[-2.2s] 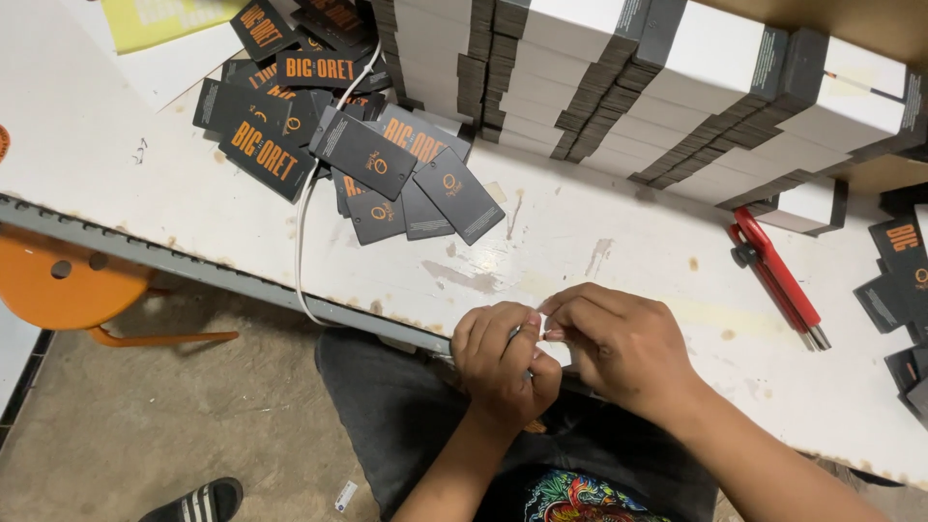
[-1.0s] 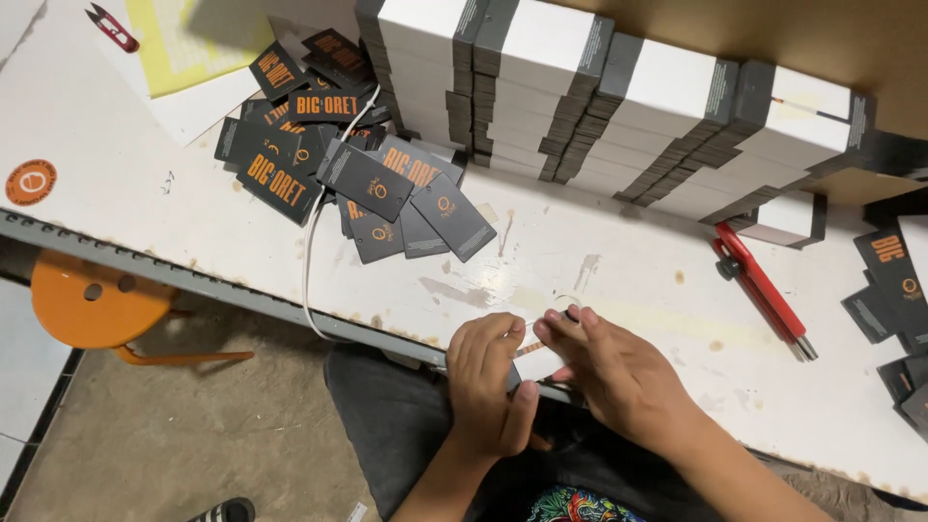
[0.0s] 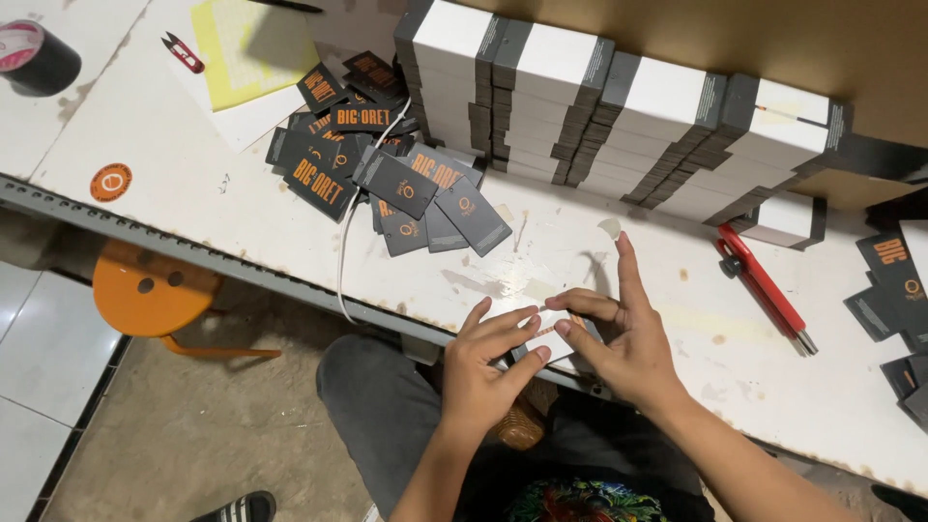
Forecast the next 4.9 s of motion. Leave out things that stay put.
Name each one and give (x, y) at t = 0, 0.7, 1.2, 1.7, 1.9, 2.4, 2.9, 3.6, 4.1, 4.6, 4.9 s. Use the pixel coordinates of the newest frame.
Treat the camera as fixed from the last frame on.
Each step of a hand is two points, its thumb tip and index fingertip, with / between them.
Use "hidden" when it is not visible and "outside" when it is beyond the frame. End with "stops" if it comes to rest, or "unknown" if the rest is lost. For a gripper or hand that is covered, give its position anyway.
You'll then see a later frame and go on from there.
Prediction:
small piece of masking tape: (610, 228) (593, 239) (580, 278) (557, 327) stops
left hand: (548, 348)/(542, 324) (528, 343)/(538, 321) (527, 347)/(537, 327) (523, 346)/(532, 327) (523, 346)/(531, 326) (526, 344)/(535, 324) stops
right hand: (558, 325)/(621, 233) (561, 321)/(606, 242) (593, 298)/(585, 270) (568, 321)/(553, 317) (570, 316)/(555, 319) (570, 312)/(557, 312) (575, 309)/(558, 317) (566, 313)/(555, 314) (559, 319)/(554, 313) stops

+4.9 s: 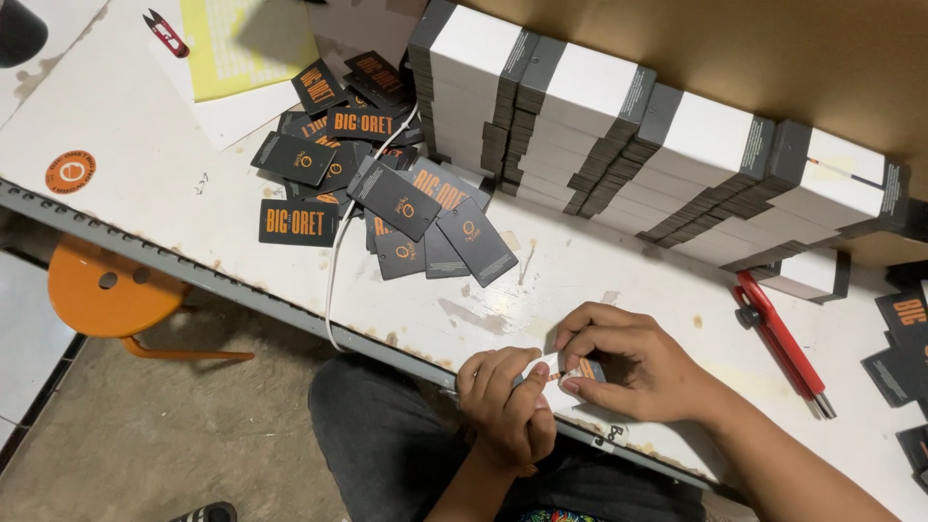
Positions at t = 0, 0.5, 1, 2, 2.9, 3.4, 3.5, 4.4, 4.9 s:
left hand: (533, 399)/(542, 376) (532, 399)/(541, 375) (531, 400)/(541, 376) (529, 403)/(534, 380) (533, 409)/(541, 370) (532, 406)/(541, 372) (532, 404)/(539, 372) (533, 406)/(537, 385) (531, 406)/(533, 403)
right hand: (564, 383)/(566, 374) (561, 385)/(553, 376) (551, 385)/(545, 341) (539, 367)/(534, 334) (546, 392)/(529, 333) (573, 426)/(524, 333) (558, 408)/(526, 331) (568, 355)/(547, 354) (573, 425)/(562, 379)

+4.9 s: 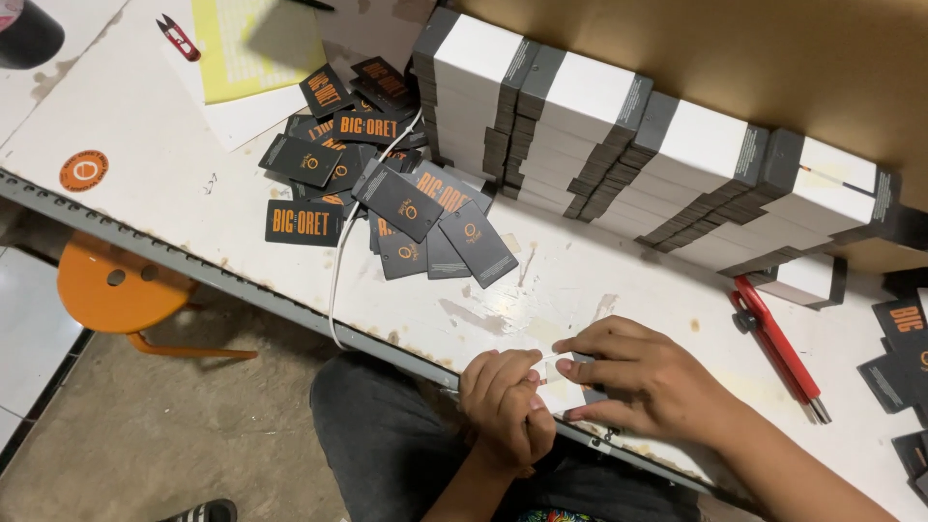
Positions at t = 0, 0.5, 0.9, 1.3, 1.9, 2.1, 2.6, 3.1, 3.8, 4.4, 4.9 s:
stack of black tags with white paper band: (560, 384) (558, 382) (551, 389) (547, 391) (543, 395) (546, 385) (548, 385) (545, 381) (552, 376) stops
left hand: (530, 401)/(531, 398) (528, 399)/(531, 393) (527, 400)/(532, 391) (527, 400)/(530, 388) (530, 403)/(528, 391) (534, 400)/(529, 396) (533, 389)/(532, 393) (530, 384)/(530, 394) (530, 380)/(531, 392) (548, 376)/(533, 377) (537, 369)/(534, 376)
right hand: (570, 419)/(559, 375) (582, 389)/(561, 337) (552, 393)/(544, 380) (550, 380)/(554, 378) (553, 397)/(556, 381) (566, 386)/(562, 384) (571, 380)/(568, 387) (569, 382)/(573, 388) (564, 378)/(560, 371) (563, 369)/(563, 375) (561, 375)/(565, 314)

